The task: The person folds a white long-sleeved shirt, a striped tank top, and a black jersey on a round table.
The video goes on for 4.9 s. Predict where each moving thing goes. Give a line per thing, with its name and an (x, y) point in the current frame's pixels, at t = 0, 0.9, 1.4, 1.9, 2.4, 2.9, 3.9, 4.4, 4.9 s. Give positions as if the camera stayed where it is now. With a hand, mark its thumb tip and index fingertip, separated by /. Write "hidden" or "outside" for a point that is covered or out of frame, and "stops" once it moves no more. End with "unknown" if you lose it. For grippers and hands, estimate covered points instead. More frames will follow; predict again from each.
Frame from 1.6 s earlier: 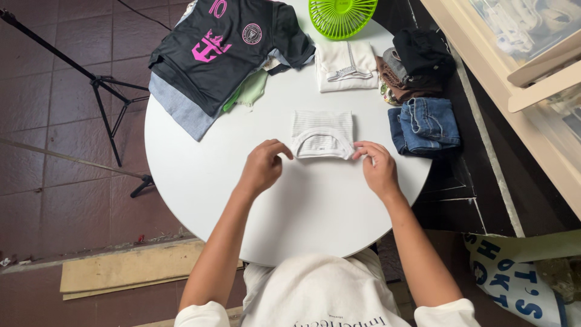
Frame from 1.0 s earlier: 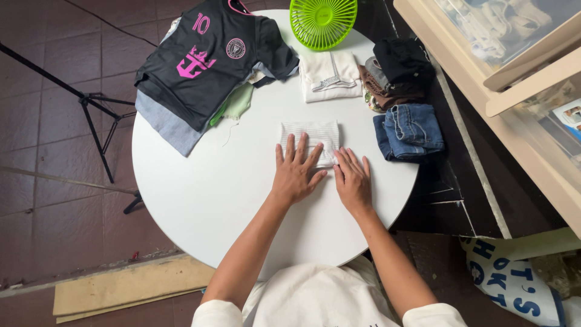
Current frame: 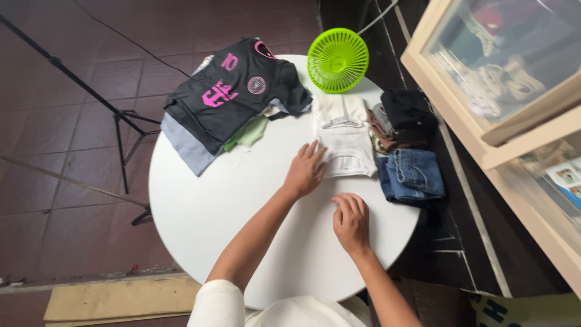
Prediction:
black jersey with pink print: (231, 89) (233, 89) (238, 161) (249, 212) (258, 225) (254, 221) (263, 226) (230, 147) (246, 206)
left hand: (324, 165)/(325, 148) (234, 124)/(232, 120) (256, 208)/(261, 204) (261, 214)/(242, 195) (257, 228)/(246, 200) (245, 213)/(238, 186) (211, 189)/(207, 188) (166, 173)/(162, 173) (223, 216)/(225, 208)
right hand: (340, 207)/(335, 198) (312, 186)/(311, 182) (314, 184)/(311, 179) (309, 200)/(316, 179) (331, 244)/(347, 239) (295, 206)/(296, 180) (307, 161)/(309, 156) (325, 142)/(325, 137) (314, 198)/(312, 197)

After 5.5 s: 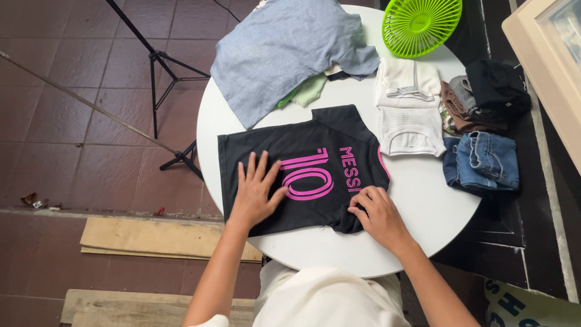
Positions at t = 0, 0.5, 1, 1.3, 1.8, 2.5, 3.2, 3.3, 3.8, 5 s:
black jersey with pink print: (304, 176) (300, 177) (307, 175) (304, 170) (300, 165) (300, 166) (304, 166) (302, 167) (302, 168) (310, 185)
left hand: (288, 189)/(278, 160) (338, 214)/(341, 206) (293, 240)/(287, 206) (267, 216)/(266, 211) (256, 196)/(252, 185) (239, 194)/(232, 175) (330, 196)/(333, 176) (341, 199)/(340, 169) (312, 185)/(306, 159) (266, 158)/(266, 149)
right hand: (351, 210)/(354, 205) (352, 202)/(354, 185) (365, 199)/(369, 167) (366, 166)/(364, 142) (380, 178)/(389, 178) (369, 174)/(376, 175) (386, 194)/(394, 190) (387, 196)/(393, 190) (343, 182)/(352, 155) (364, 141)/(368, 138)

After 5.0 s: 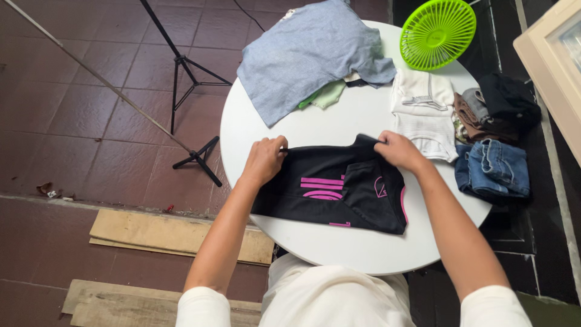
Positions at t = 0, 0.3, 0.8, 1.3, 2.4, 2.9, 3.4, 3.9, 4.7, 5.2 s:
left hand: (284, 155)/(285, 147) (282, 150)/(281, 144) (277, 146)/(276, 131) (325, 169)/(324, 160) (325, 169)/(322, 145) (295, 162)/(289, 140) (297, 158)/(292, 135) (308, 161)/(301, 140) (305, 174)/(302, 153) (338, 159)/(335, 154)
right hand: (377, 149)/(380, 146) (387, 142)/(383, 121) (390, 129)/(393, 117) (365, 169)/(368, 165) (364, 195)/(378, 171) (357, 179)/(366, 154) (382, 158)/(380, 151) (370, 192)/(375, 171) (356, 183)/(363, 161) (352, 187)/(364, 161)

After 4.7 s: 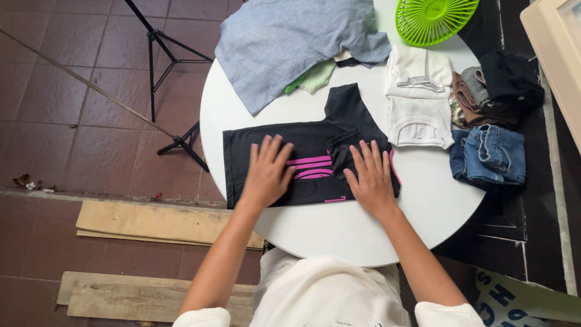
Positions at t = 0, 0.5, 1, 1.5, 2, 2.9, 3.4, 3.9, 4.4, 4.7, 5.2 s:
black jersey with pink print: (309, 163) (308, 165) (312, 169) (312, 169) (314, 171) (312, 173) (310, 174) (315, 174) (314, 168) (311, 177) (312, 177)
left hand: (293, 165)/(288, 143) (328, 146)/(325, 141) (268, 141)/(263, 118) (294, 143)/(294, 131) (357, 161)/(355, 152) (350, 220)/(356, 206) (333, 209)/(341, 196) (259, 141)/(261, 123) (257, 139)/(253, 134) (254, 174)/(256, 167) (279, 176)/(274, 153)
right hand: (347, 172)/(354, 147) (343, 176)/(355, 148) (353, 178)/(359, 159) (378, 130)/(375, 128) (378, 204)/(378, 194) (373, 202)/(377, 190) (365, 207)/(363, 192) (349, 112)/(363, 101) (366, 121)/(371, 100) (373, 184)/(361, 159) (366, 169)/(364, 153)

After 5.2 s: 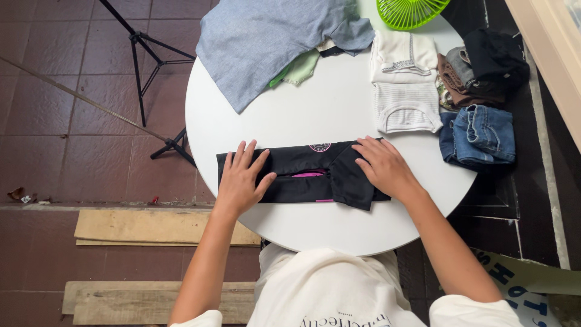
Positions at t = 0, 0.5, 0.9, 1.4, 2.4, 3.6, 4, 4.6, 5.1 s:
black jersey with pink print: (304, 173) (301, 171) (307, 176) (313, 177) (325, 171) (325, 171) (325, 171) (325, 171) (334, 172)
left hand: (272, 173)/(265, 150) (341, 209)/(348, 188) (361, 189)/(364, 182) (252, 179)/(254, 168) (291, 166)/(285, 138) (320, 165)/(316, 138) (325, 156)/(323, 129) (308, 137)/(299, 108) (382, 198)/(388, 190)
right hand: (359, 161)/(356, 145) (388, 182)/(377, 164) (382, 189)/(381, 168) (369, 193)/(367, 184) (342, 176)/(342, 143) (357, 165)/(361, 137) (363, 162)/(371, 133) (385, 159)/(396, 125) (401, 157)/(390, 142)

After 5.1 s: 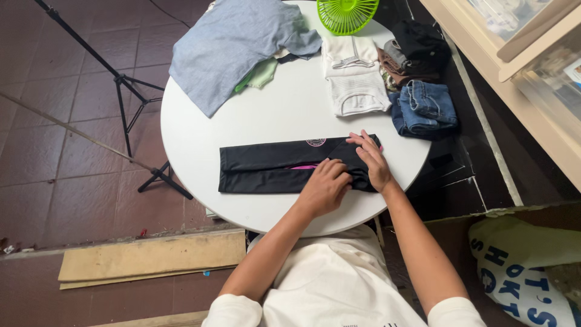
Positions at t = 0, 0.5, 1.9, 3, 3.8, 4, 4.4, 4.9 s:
left hand: (349, 187)/(351, 177) (308, 163)/(308, 150) (339, 175)/(342, 169) (333, 134)/(330, 125) (334, 149)/(331, 134) (326, 145)/(327, 131) (325, 162)/(320, 135) (339, 182)/(345, 156)
right hand: (360, 150)/(350, 140) (352, 177)/(373, 146) (365, 181)/(364, 175) (358, 135)/(365, 140) (357, 150)/(358, 136) (353, 151)/(354, 137) (341, 160)/(345, 135) (378, 171)/(382, 161)

